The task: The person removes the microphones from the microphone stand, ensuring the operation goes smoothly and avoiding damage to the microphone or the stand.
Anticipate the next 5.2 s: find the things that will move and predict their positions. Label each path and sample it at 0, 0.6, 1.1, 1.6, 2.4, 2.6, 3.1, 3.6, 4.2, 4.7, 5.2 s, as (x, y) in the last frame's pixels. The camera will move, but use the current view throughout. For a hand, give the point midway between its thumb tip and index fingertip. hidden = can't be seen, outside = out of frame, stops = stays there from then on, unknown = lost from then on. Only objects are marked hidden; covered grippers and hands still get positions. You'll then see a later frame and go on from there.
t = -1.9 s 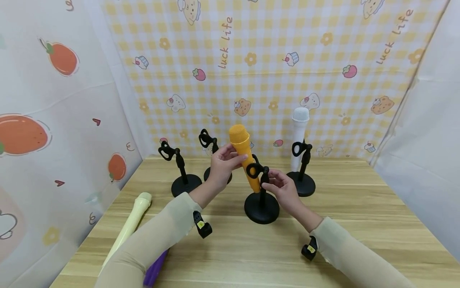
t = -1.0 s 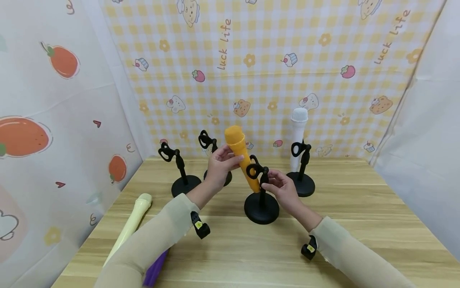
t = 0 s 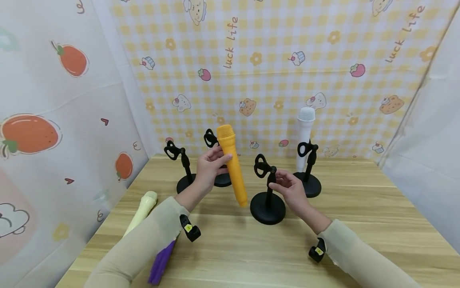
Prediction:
orange microphone: (234, 166) (230, 171) (227, 177) (224, 186) (219, 206) (218, 210) (217, 221) (215, 229) (214, 234) stops
black microphone stand: (269, 193) (269, 193) (269, 192) (269, 192) (270, 188) (270, 183) (264, 169) (262, 159) (257, 153) stops
left hand: (226, 150) (224, 154) (221, 157) (218, 163) (216, 180) (215, 185) (215, 194) (214, 201) (213, 208) stops
right hand: (269, 179) (269, 179) (269, 179) (269, 179) (271, 173) (272, 167) (265, 155) (261, 145) (255, 139) stops

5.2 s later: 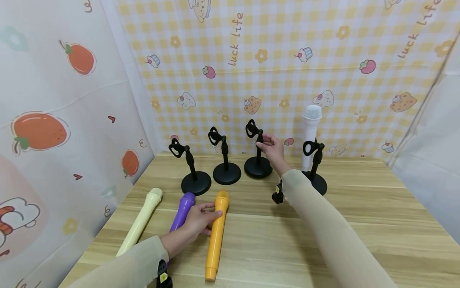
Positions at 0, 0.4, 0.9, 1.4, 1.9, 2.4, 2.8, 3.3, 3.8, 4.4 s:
left hand: (216, 209) (215, 211) (216, 211) (215, 211) (215, 211) (215, 211) (215, 211) (209, 207) (211, 193) (228, 176)
right hand: (257, 138) (257, 139) (255, 140) (255, 140) (256, 140) (257, 139) (258, 139) (262, 142) (267, 149) (276, 159)

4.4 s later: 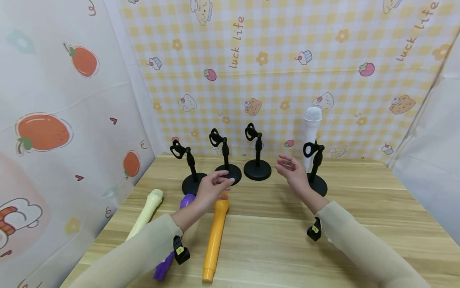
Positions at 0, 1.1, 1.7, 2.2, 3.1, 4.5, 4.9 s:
left hand: (229, 177) (265, 157) (283, 149) (295, 136) (306, 128) stops
right hand: (276, 160) (305, 168) (323, 162) (323, 159) (318, 155) stops

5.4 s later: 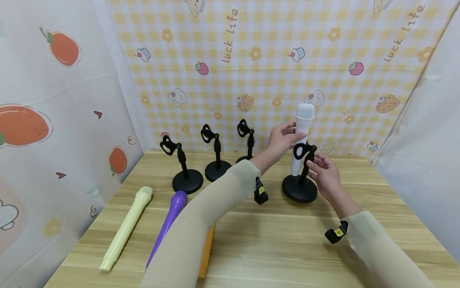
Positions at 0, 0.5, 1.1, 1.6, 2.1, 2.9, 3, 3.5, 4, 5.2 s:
white microphone: (300, 140) (298, 146) (296, 156) (297, 162) (298, 166) stops
black microphone stand: (304, 174) (303, 180) (302, 192) (302, 198) (302, 202) stops
left hand: (302, 127) (300, 134) (299, 145) (299, 152) (299, 155) (298, 158) stops
right hand: (308, 158) (307, 164) (306, 175) (308, 181) (308, 184) stops

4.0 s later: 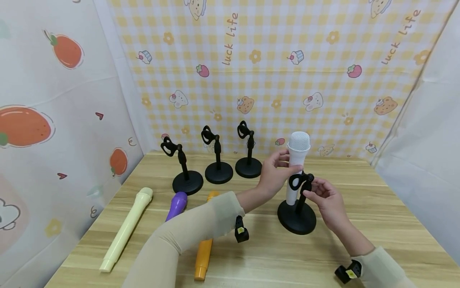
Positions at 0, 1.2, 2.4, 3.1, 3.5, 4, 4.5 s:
white microphone: (295, 168) (294, 168) (292, 168) (291, 168) (289, 167) (283, 169) (279, 176)
left hand: (298, 159) (296, 159) (290, 159) (288, 159) (287, 160) (280, 158) (277, 161)

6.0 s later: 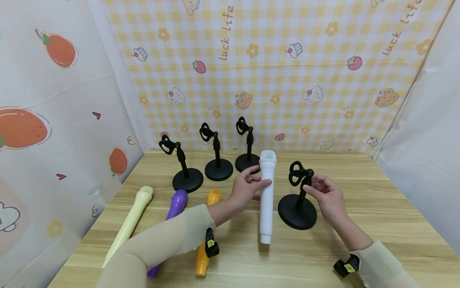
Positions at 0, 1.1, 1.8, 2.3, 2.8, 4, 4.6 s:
white microphone: (267, 197) (259, 215) (258, 223) (257, 225) (258, 228) stops
black microphone stand: (301, 197) (300, 186) (296, 167) (292, 157) (291, 152) (289, 153) (288, 154)
left hand: (264, 173) (257, 190) (256, 198) (255, 201) (256, 204) stops
right hand: (305, 183) (304, 170) (299, 150) (293, 140) (292, 135) (289, 138) (289, 139)

